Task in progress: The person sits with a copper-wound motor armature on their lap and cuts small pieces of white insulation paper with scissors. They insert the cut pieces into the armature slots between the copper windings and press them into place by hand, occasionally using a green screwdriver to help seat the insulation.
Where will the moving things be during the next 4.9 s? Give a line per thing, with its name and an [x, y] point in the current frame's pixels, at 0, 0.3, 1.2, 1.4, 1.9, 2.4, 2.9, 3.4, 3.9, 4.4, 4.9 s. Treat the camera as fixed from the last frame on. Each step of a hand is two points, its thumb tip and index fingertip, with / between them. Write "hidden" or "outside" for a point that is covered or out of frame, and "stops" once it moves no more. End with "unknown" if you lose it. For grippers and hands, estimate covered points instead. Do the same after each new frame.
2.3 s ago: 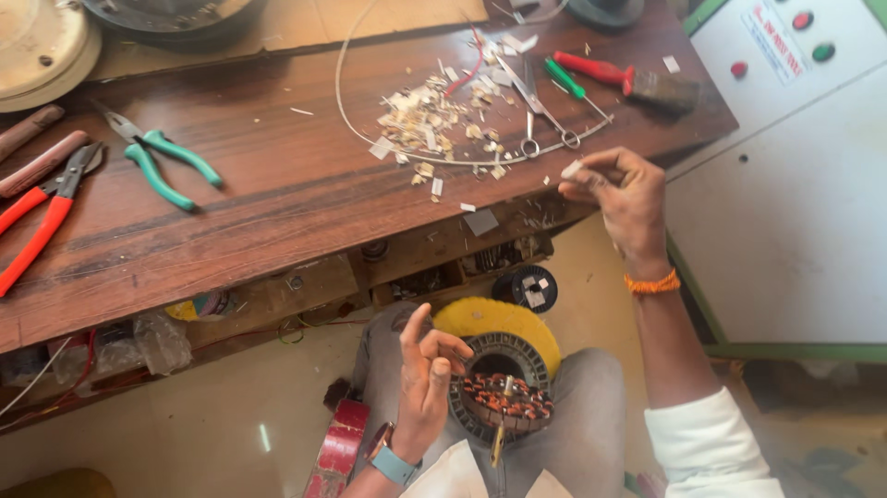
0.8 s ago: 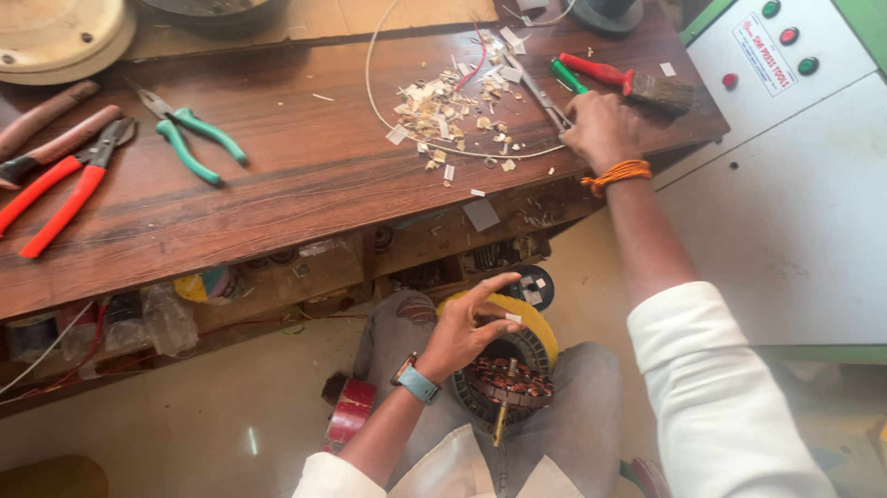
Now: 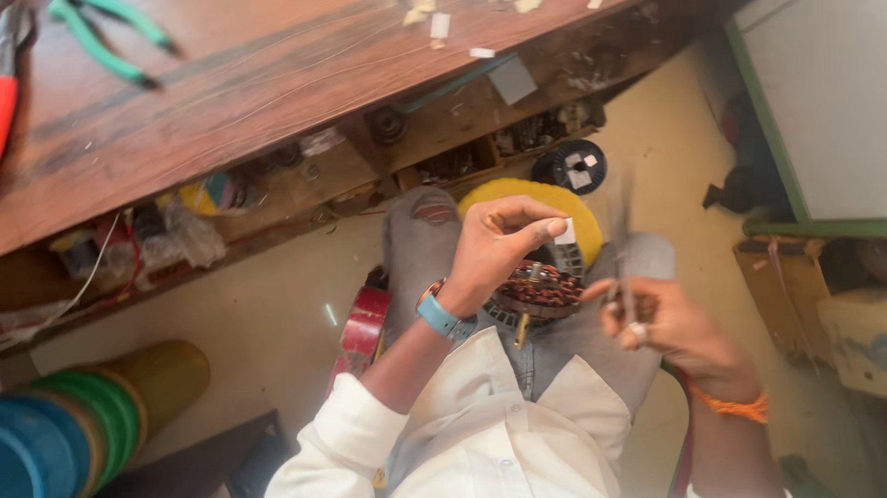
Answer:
steel scissors: [624, 270] [588, 301] [585, 292] [586, 294] [683, 251] [680, 262] [698, 284] [738, 316] [596, 309] [585, 326] [585, 322]
small white insulation paper piece: [564, 231] [575, 250] [568, 251] [566, 250] [559, 240] hidden hidden hidden [576, 277] [573, 277] [568, 273]
left hand: [556, 225]/[560, 222] [569, 238]/[570, 242] [565, 238]/[563, 244] [563, 239]/[558, 245] [562, 234]/[568, 228] [588, 300]/[620, 247] [607, 301]/[601, 291] [598, 303]/[617, 286] [570, 267]/[572, 265] [569, 265]/[569, 265] [562, 262]/[561, 263]
right hand: [619, 342]/[592, 300] [586, 387]/[561, 340] [585, 372]/[565, 335] [591, 371]/[568, 339] [634, 333]/[617, 306] [609, 296]/[616, 269] [611, 301]/[627, 287] [613, 290]/[641, 282] [586, 376]/[557, 336] [583, 409]/[559, 358] [594, 395]/[568, 360]

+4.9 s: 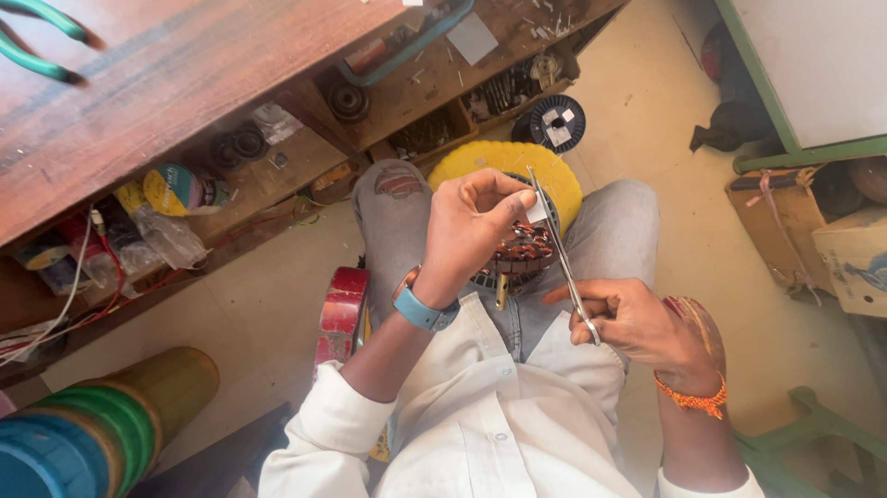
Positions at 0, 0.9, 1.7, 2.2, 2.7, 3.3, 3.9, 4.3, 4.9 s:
steel scissors: [563, 257] [572, 239] [558, 260] [556, 258] [593, 166] outside [165, 25] stops
small white insulation paper piece: [536, 208] [530, 176] [544, 204] [540, 204] [468, 133] [423, 113] [455, 152] [492, 170] [486, 179]
left hand: [529, 196]/[529, 198] [523, 179]/[531, 159] [530, 199]/[537, 195] [528, 199]/[535, 192] [457, 137]/[467, 139] [417, 109]/[418, 97] [451, 149]/[448, 148] [484, 169]/[488, 163] [477, 176]/[481, 174]
right hand: [579, 329]/[553, 301] [567, 320]/[550, 287] [549, 345]/[535, 302] [559, 338]/[538, 303] [574, 258]/[556, 223] [257, 26]/outside [458, 153]/[450, 130] [498, 173]/[500, 157] [492, 183]/[497, 169]

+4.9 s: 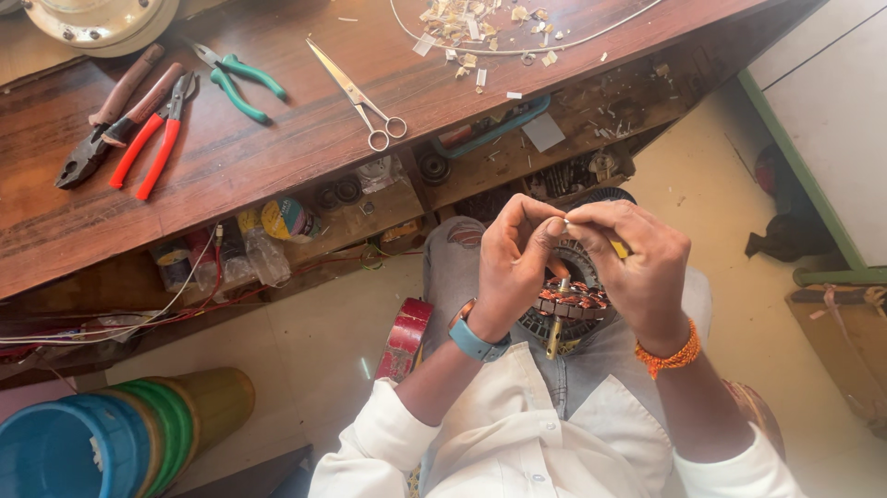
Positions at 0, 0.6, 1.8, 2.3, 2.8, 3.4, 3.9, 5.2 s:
copper-wound motor armature: [565, 300] [565, 300] [565, 300] [565, 300] [565, 300] [565, 300] [565, 300] [586, 293]
small white insulation paper piece: [565, 221] [556, 213] [588, 207] [593, 222] [579, 215] [579, 219] [573, 243] [627, 319]
left hand: [558, 219]/[560, 219] [557, 221]/[554, 202] [580, 207]/[581, 200] [587, 225]/[586, 221] [576, 219]/[566, 222] [568, 225]/[564, 221] [563, 253]/[561, 238] [585, 311]/[610, 251]
right hand: [571, 224]/[578, 213] [565, 208]/[564, 209] [592, 213]/[598, 199] [596, 231]/[606, 217] [587, 223]/[591, 205] [587, 211]/[583, 206] [577, 253]/[581, 236] [633, 317]/[641, 314]

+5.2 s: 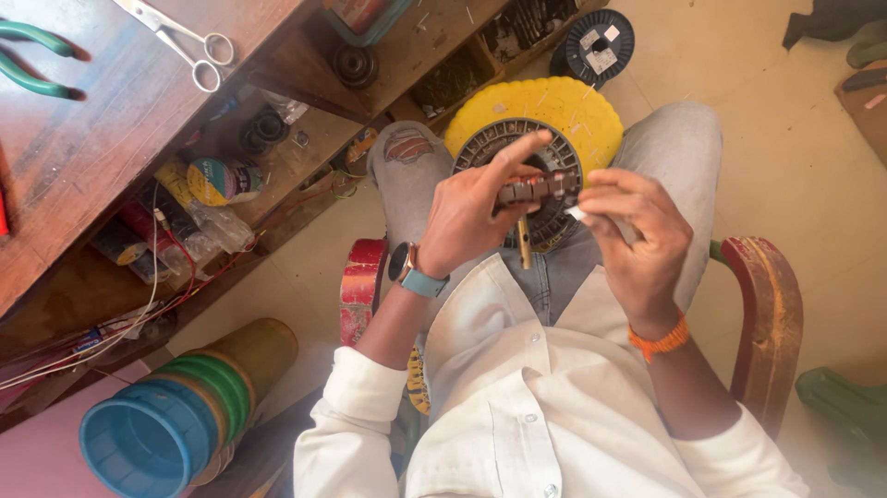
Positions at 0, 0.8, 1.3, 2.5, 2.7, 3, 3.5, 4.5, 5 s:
copper-wound motor armature: [529, 190] [511, 150] [513, 156] [512, 159] [506, 159] [508, 179] [537, 189] [539, 188] [532, 193]
small white insulation paper piece: [575, 213] [530, 152] [528, 151] [519, 157] [511, 156] [523, 186] [553, 210] [557, 224] [553, 218]
left hand: [533, 210]/[540, 135] [521, 168]/[531, 125] [529, 174]/[526, 107] [522, 172]/[528, 138] [516, 173]/[520, 140] [524, 199]/[526, 160] [554, 212]/[534, 174] [557, 223]/[534, 188] [552, 224]/[531, 197]
right hand: [582, 209]/[590, 204] [543, 150]/[544, 142] [546, 154]/[541, 142] [539, 171]/[521, 158] [533, 167]/[512, 158] [529, 187]/[530, 171] [561, 212]/[558, 173] [554, 222]/[556, 191] [551, 223]/[554, 195]

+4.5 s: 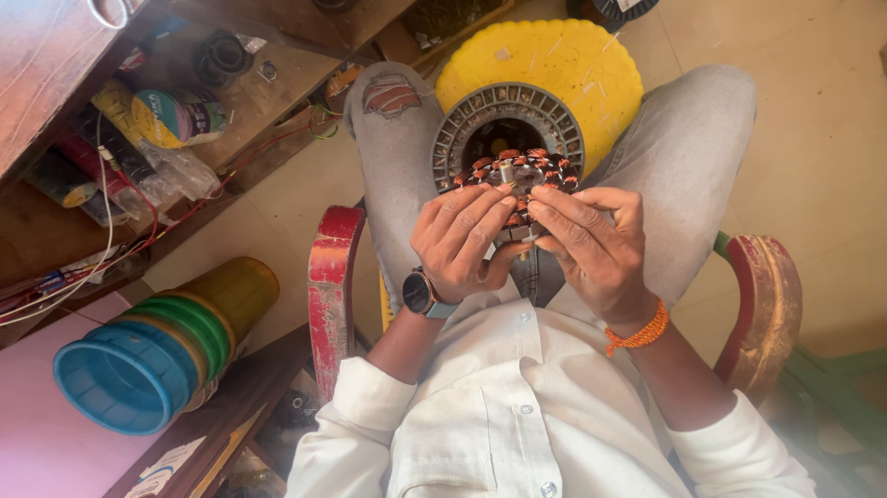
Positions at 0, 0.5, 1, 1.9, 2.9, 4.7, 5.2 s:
green-handled screwdriver: hidden hidden hidden hidden hidden outside [637, 223]
copper-wound motor armature: [516, 194] [508, 199] [510, 199] [510, 192] [506, 190] [455, 176] [485, 187]
left hand: [532, 235]/[510, 196] [526, 235]/[506, 206] [529, 233]/[515, 205] [529, 229]/[514, 205] [533, 233]/[509, 207] [422, 245]/[415, 214] [499, 244]/[512, 182]
right hand: [529, 235]/[534, 201] [525, 236]/[532, 206] [590, 203]/[580, 179] [594, 203]/[586, 188] [525, 229]/[526, 195] outside [592, 223]/[622, 209]

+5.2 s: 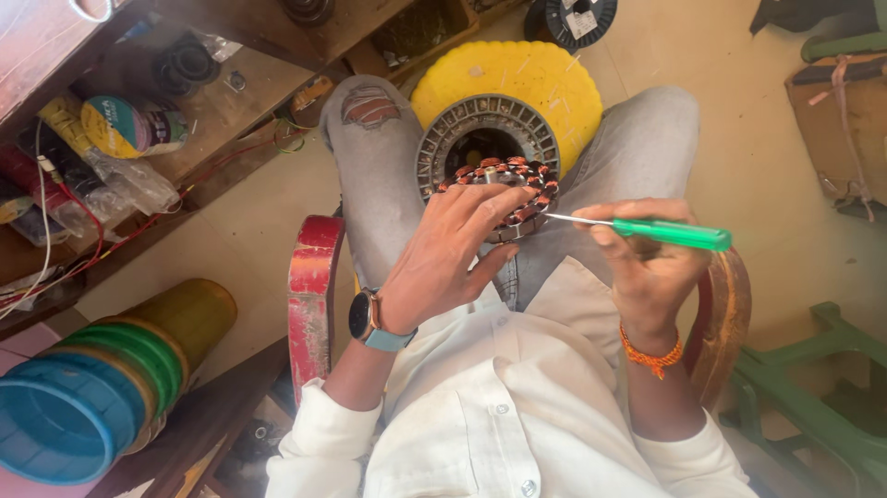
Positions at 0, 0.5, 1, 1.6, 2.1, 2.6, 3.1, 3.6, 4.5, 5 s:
green-handled screwdriver: [644, 230] [619, 238] [617, 233] [620, 230] [602, 250] [592, 223] [671, 203] [619, 160] [614, 150] [590, 165]
copper-wound motor armature: [499, 198] [500, 195] [498, 197] [500, 199] [500, 199] [501, 204] [522, 177] [504, 158] [503, 145] [493, 151]
left hand: [511, 254]/[529, 192] [515, 253]/[536, 196] [515, 252]/[539, 198] [517, 253]/[540, 199] [517, 251]/[543, 200] [511, 251]/[537, 203] [537, 194]/[546, 156] [523, 176]/[532, 127] [518, 165]/[527, 116] [517, 159]/[520, 118]
right hand: [601, 231]/[628, 217] [570, 232]/[583, 225] [567, 232]/[582, 221] [565, 225]/[585, 216] [553, 229]/[568, 225] [552, 224]/[560, 205] [620, 201]/[642, 186] [570, 161]/[585, 143] [569, 147]/[579, 135] [551, 144]/[562, 136]

